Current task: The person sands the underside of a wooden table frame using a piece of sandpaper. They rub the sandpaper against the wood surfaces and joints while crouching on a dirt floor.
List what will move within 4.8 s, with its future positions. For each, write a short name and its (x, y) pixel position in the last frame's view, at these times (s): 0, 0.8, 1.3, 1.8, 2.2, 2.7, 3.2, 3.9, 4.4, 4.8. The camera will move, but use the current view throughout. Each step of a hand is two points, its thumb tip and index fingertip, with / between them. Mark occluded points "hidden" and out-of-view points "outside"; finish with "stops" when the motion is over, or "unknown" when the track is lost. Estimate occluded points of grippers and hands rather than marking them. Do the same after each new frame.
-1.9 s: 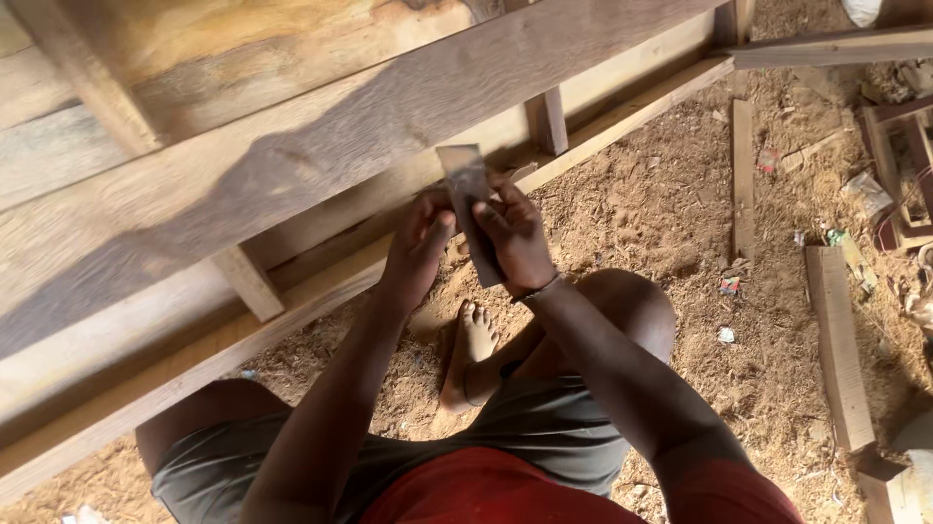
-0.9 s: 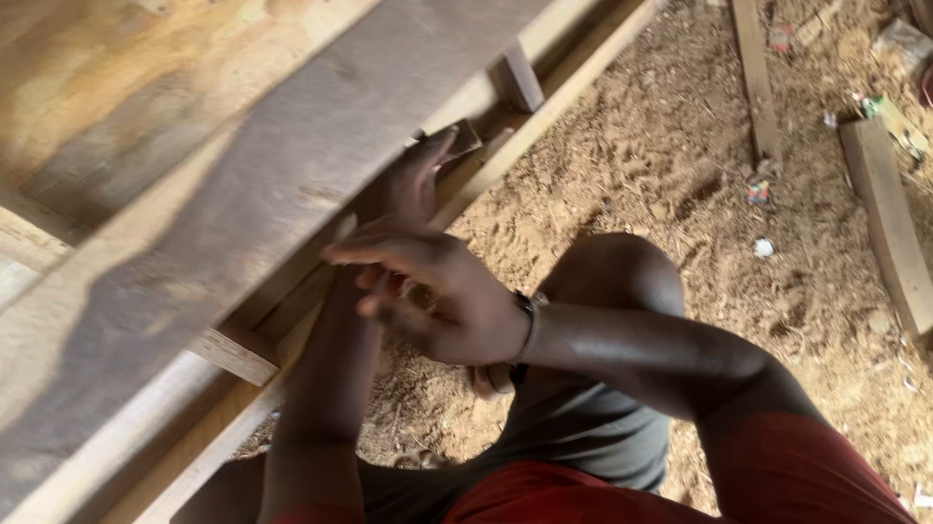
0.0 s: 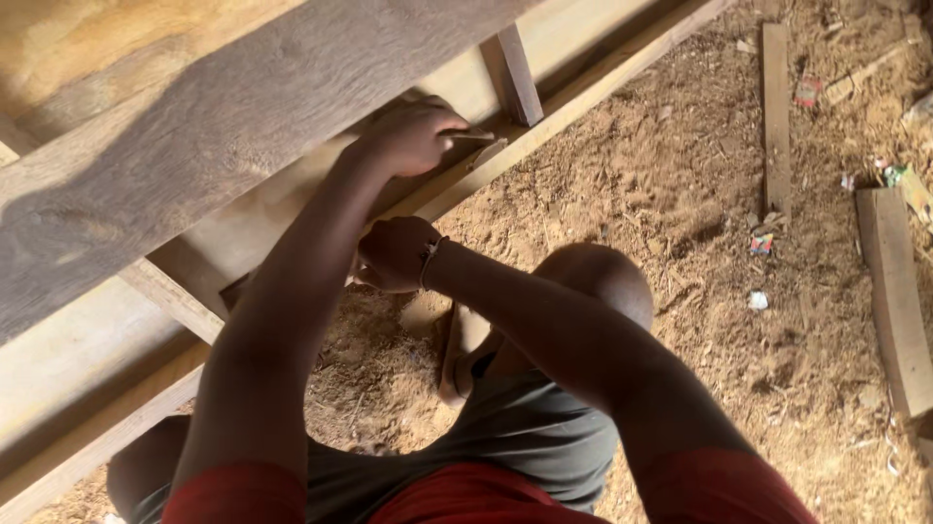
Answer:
flat grey rectangular scraper blade: (465, 137) (479, 147) (470, 132) (473, 128) (488, 122) (506, 113) (493, 159) (484, 162) (409, 180) (414, 178)
left hand: (453, 142)/(473, 131) (442, 138)/(484, 138) (441, 154)/(450, 140) (469, 106)/(456, 103) (482, 129)/(476, 125) (507, 147)/(489, 116) (507, 159)/(473, 138) (496, 161)/(499, 155) (426, 125)/(418, 119) (433, 140)/(421, 146)
right hand: (360, 277)/(371, 263) (354, 277)/(378, 278) (355, 276)/(382, 280) (355, 284)/(376, 282) (356, 280)/(370, 278) (357, 279)/(376, 280) (367, 223)/(333, 235) (354, 285)/(382, 287) (358, 284)/(393, 290) (358, 284)/(393, 287)

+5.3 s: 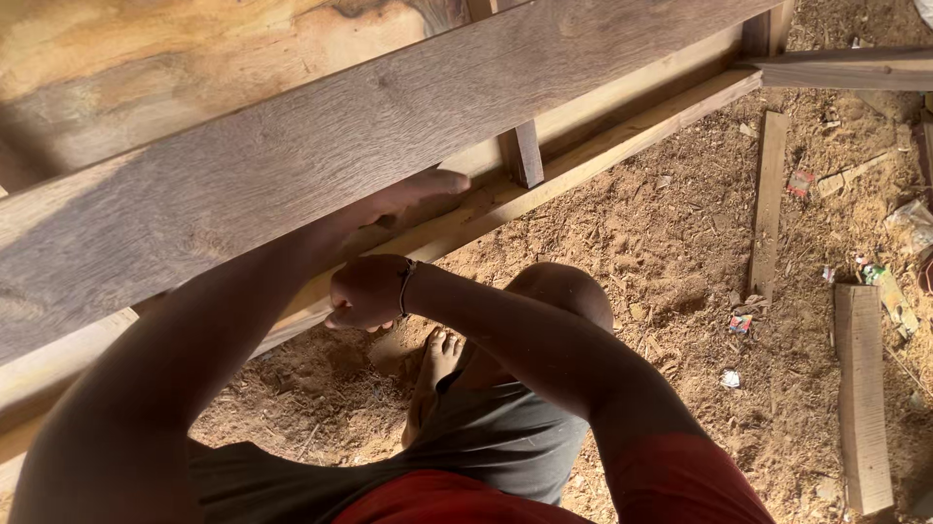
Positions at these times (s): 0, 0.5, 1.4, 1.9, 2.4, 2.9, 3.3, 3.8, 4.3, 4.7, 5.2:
flat grey rectangular scraper blade: (391, 217) (507, 164) (511, 183) (507, 184) (499, 192) (487, 198) (475, 206) (452, 218) (486, 206) (512, 198) (491, 210)
left hand: (457, 177)/(451, 169) (496, 150)/(486, 149) (505, 176)/(500, 175) (499, 177)/(490, 181) (487, 183)/(489, 188) (475, 190)/(476, 195) (467, 195)/(461, 202) (445, 210)/(438, 213) (426, 211)/(413, 216) (509, 176)/(498, 180) (487, 194)/(476, 197)
right hand: (328, 321)/(365, 326) (327, 325)/(334, 323) (329, 332)/(317, 312) (326, 360)/(306, 315) (338, 366)/(348, 326) (339, 371)/(350, 331) (339, 375)/(356, 336) (341, 375)/(358, 334) (351, 384)/(361, 339) (354, 386)/(319, 332) (355, 387)/(339, 334)

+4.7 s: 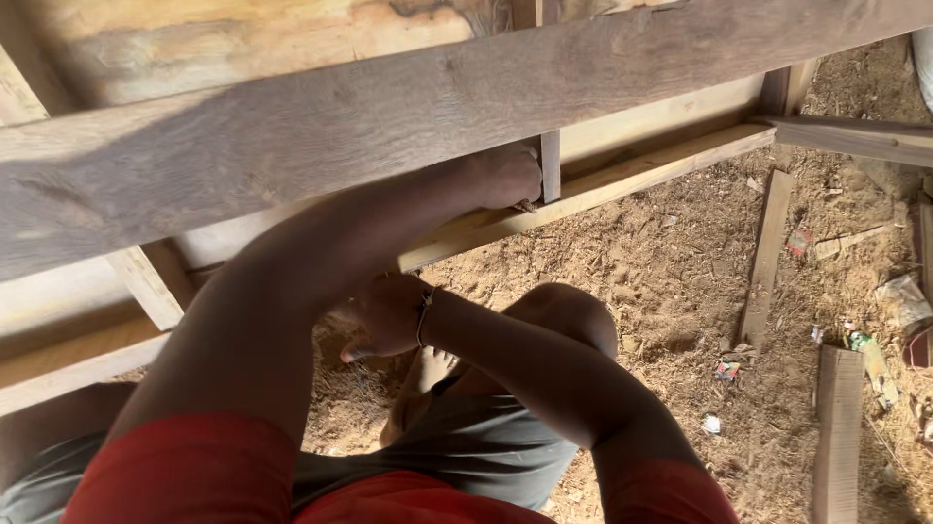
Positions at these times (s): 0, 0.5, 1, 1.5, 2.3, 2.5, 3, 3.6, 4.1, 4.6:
flat grey rectangular scraper blade: (522, 205) (501, 213) (474, 224) (389, 192) (478, 205) (532, 201) hidden hidden hidden (491, 208)
left hand: (522, 184)/(511, 186) (499, 197)/(488, 198) (462, 217)/(455, 219) (393, 190)/(390, 172) (345, 219)/(338, 191) (380, 255)/(364, 248) (376, 246)/(369, 247) (388, 243)/(381, 249) (399, 244)/(388, 254) (383, 248)/(366, 224)
right hand: (345, 361)/(319, 304) (346, 362)/(337, 309) (349, 364)/(341, 311) (377, 318)/(390, 300) (480, 164)/(482, 151) (530, 154)/(531, 134) (521, 229)/(530, 215) (503, 247)/(509, 231) (506, 199)/(499, 188) (495, 223)/(484, 207)

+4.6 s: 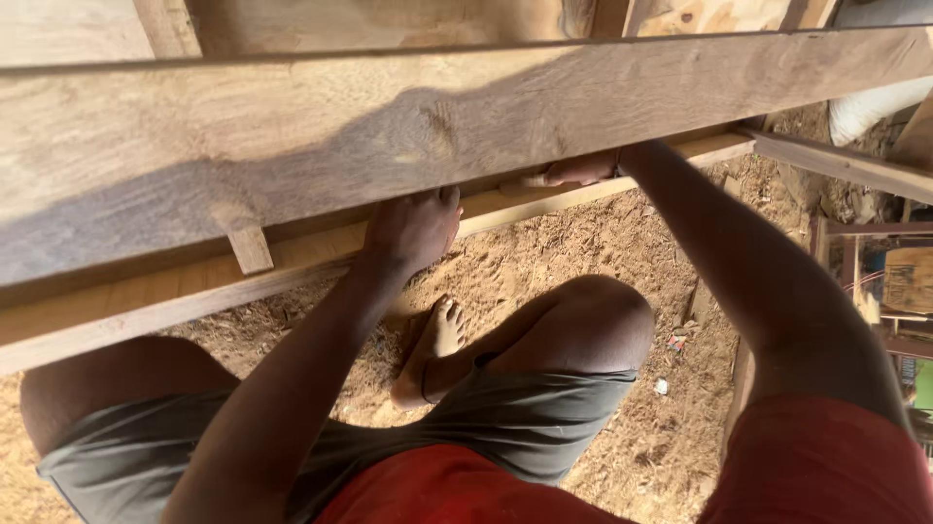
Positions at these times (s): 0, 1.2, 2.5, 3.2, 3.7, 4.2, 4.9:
flat grey rectangular scraper blade: (531, 180) (563, 181) (561, 185) (559, 176) (549, 175) (530, 179) (502, 184)
left hand: (461, 204)/(441, 180) (448, 204)/(431, 201) (443, 210)/(434, 194) (445, 202)/(434, 192) (435, 203)/(423, 200) (439, 204)/(427, 203) (428, 186)/(433, 172)
right hand: (537, 194)/(520, 180) (582, 201)/(552, 171) (587, 210)/(558, 181) (593, 189)/(556, 179) (577, 190)/(537, 174) (567, 190)/(533, 182) (524, 197)/(492, 181)

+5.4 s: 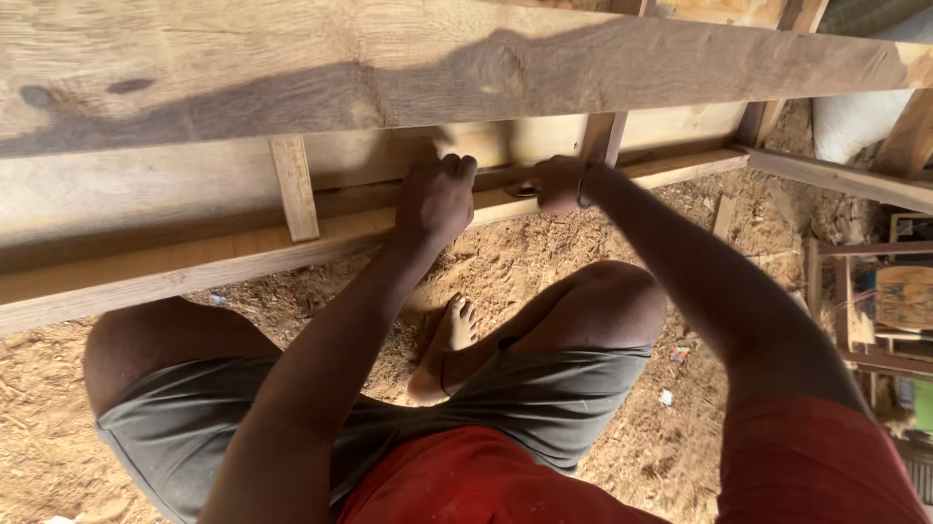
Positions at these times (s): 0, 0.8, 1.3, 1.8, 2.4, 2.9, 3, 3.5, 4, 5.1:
flat grey rectangular scraper blade: (523, 189) (518, 172) (464, 157) (592, 137) (582, 165) (571, 176) (566, 179) (555, 185) (544, 185) (526, 178)
left hand: (457, 181)/(463, 165) (463, 163)/(460, 160) (473, 112)/(465, 105) (575, 114)/(555, 111) (594, 158)/(589, 153) (578, 169)/(573, 173) (570, 174)/(562, 180) (555, 181)/(544, 181) (545, 182)/(536, 183) (525, 164)/(515, 167)
right hand: (542, 198)/(519, 189) (521, 157)/(516, 135) (464, 161)/(465, 127) (414, 223)/(415, 221) (389, 243)/(394, 237) (383, 250)/(381, 239) (392, 250)/(386, 233) (392, 254)/(376, 227) (378, 270)/(359, 228) (378, 279)/(361, 229)

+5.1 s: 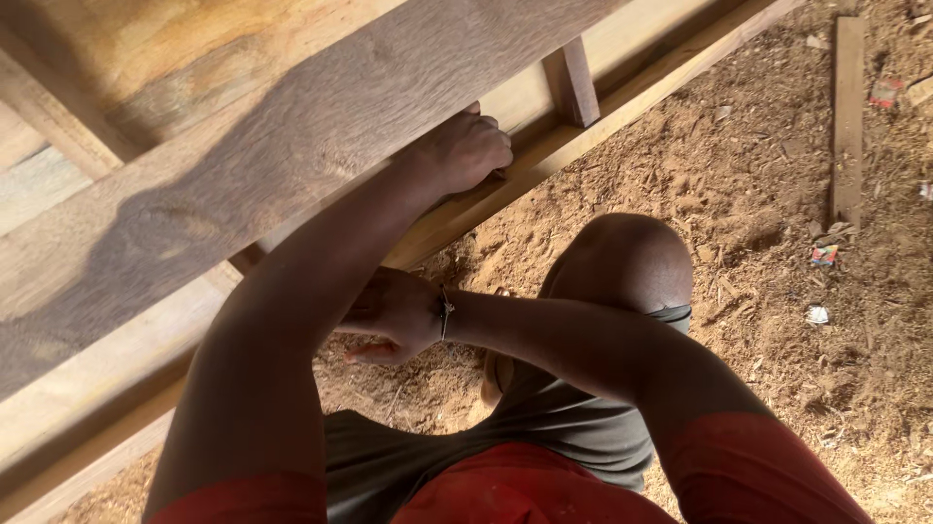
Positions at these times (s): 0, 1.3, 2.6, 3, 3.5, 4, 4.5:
flat grey rectangular scraper blade: (497, 175) (473, 191) (425, 215) (469, 177) (492, 191) (469, 192) (434, 216)
left hand: (490, 160)/(480, 168) (465, 187)/(451, 188) (422, 215)/(413, 215) (469, 168)/(458, 174) (499, 170)/(481, 184) (459, 183)/(448, 188) (425, 207)/(415, 212)
right hand: (350, 359)/(312, 322) (364, 369)/(325, 335) (371, 374)/(330, 344) (371, 388)/(329, 358) (370, 391)/(329, 361) (374, 393)/(332, 364) (377, 383)/(340, 349)

